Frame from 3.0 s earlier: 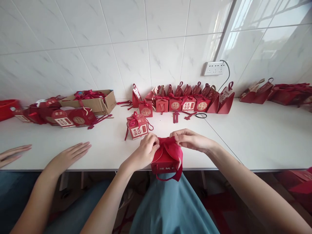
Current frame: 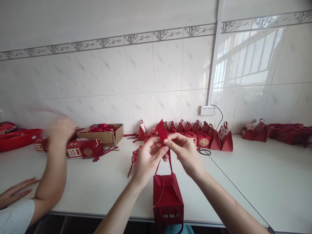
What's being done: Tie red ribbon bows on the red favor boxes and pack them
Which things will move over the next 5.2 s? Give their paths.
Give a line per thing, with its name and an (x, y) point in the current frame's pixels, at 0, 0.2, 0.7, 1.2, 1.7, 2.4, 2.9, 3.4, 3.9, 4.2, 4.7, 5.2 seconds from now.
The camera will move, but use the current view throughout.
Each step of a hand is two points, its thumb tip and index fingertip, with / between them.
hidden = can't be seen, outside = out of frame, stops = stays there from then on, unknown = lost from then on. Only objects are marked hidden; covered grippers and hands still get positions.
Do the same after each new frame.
red satin ribbon: (162, 138) (161, 145) (162, 159) (165, 162) (166, 163) (170, 187) (169, 187) (167, 185) (162, 181) (165, 183) (165, 178) (163, 179)
left hand: (169, 146)/(165, 143) (163, 143)/(161, 144) (167, 151)/(162, 151) (163, 159)/(167, 162) (144, 164)/(143, 168) (158, 186)/(154, 200) (153, 188)/(144, 197) (153, 182)/(149, 190) (155, 184)/(160, 180) (159, 185)/(159, 196) (163, 172)/(168, 174) (157, 181)/(158, 186)
right hand: (165, 140)/(166, 142) (169, 136)/(168, 134) (170, 158)/(168, 150) (170, 157)/(164, 158) (188, 150)/(192, 145) (179, 180)/(182, 196) (185, 187)/(189, 193) (177, 179)/(177, 185) (169, 178)/(166, 180) (167, 178)/(168, 175) (168, 177)/(166, 178) (168, 176)/(166, 179)

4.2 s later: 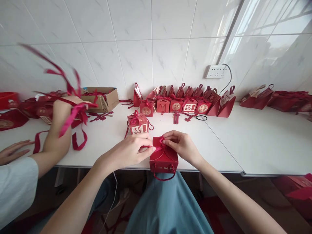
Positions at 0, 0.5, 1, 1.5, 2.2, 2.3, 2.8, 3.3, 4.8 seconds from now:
red satin ribbon: (159, 144) (160, 140) (158, 141) (160, 141) (163, 142) (164, 141) (165, 142) (163, 145) (161, 148)
left hand: (154, 146)/(153, 155) (158, 135)/(164, 137) (151, 143)/(153, 147) (163, 133)/(161, 135) (166, 145)/(164, 147) (166, 143)/(165, 148) (167, 143)/(167, 148) (155, 141)/(153, 149) (155, 149)/(152, 156)
right hand: (162, 140)/(163, 138) (163, 139)/(160, 140) (163, 139)/(161, 141) (161, 144)/(167, 140) (168, 142)/(169, 142) (167, 141)/(168, 141) (168, 148)/(167, 148) (179, 145)/(174, 146) (170, 149)/(177, 155)

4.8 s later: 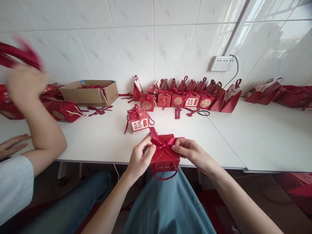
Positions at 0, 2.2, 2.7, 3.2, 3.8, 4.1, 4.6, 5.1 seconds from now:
red satin ribbon: (162, 144) (166, 151) (165, 147) (164, 149) (164, 148) (164, 148) (165, 150) (165, 150)
left hand: (155, 145)/(152, 152) (153, 147)/(148, 157) (153, 147)/(150, 155) (151, 146)/(148, 156) (150, 136)/(151, 138) (153, 132)/(154, 136) (160, 132)/(158, 137) (131, 151)/(130, 144)

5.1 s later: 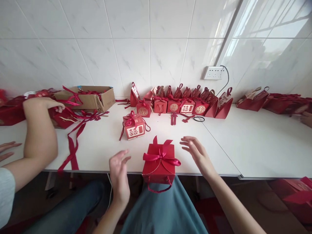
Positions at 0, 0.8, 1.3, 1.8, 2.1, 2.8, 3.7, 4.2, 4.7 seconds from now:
red favor box with cord handles: (159, 164) (159, 164) (153, 154) (155, 156) (155, 155) (163, 166) (162, 166) (164, 167) (165, 168)
red satin ribbon: (161, 157) (161, 157) (153, 147) (155, 148) (156, 148) (163, 162) (162, 162) (164, 161) (166, 160)
left hand: (126, 159)/(125, 151) (126, 151)/(115, 144) (154, 162)/(137, 148) (141, 147)/(144, 140) (144, 143)/(143, 148) (146, 161)/(149, 159) (152, 154)/(146, 159) (101, 130)/(90, 115) (37, 115)/(31, 111)
right hand: (187, 138)/(182, 138) (176, 193)/(165, 189) (174, 153)/(168, 142) (165, 173)/(173, 140) (163, 172)/(171, 138) (173, 182)/(178, 144) (174, 184)/(175, 146) unknown

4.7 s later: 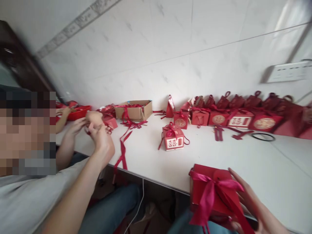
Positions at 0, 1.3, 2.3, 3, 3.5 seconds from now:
red favor box with cord handles: (214, 194) (211, 187) (218, 193) (216, 191) (215, 191)
red satin ribbon: (214, 183) (210, 178) (225, 194) (222, 192) (221, 192)
left hand: (112, 122)/(110, 119) (187, 166)/(185, 165) (229, 215)/(240, 221) (224, 209)/(234, 214) (222, 208)/(233, 214)
right hand: (231, 212)/(230, 170) (224, 212)/(225, 163) (227, 226)/(238, 173) (225, 218)/(236, 173) (225, 217)/(236, 172)

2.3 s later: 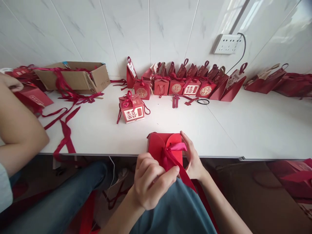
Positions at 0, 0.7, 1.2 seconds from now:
right hand: (170, 172)/(182, 132) (169, 167)/(180, 132) (170, 166)/(180, 132)

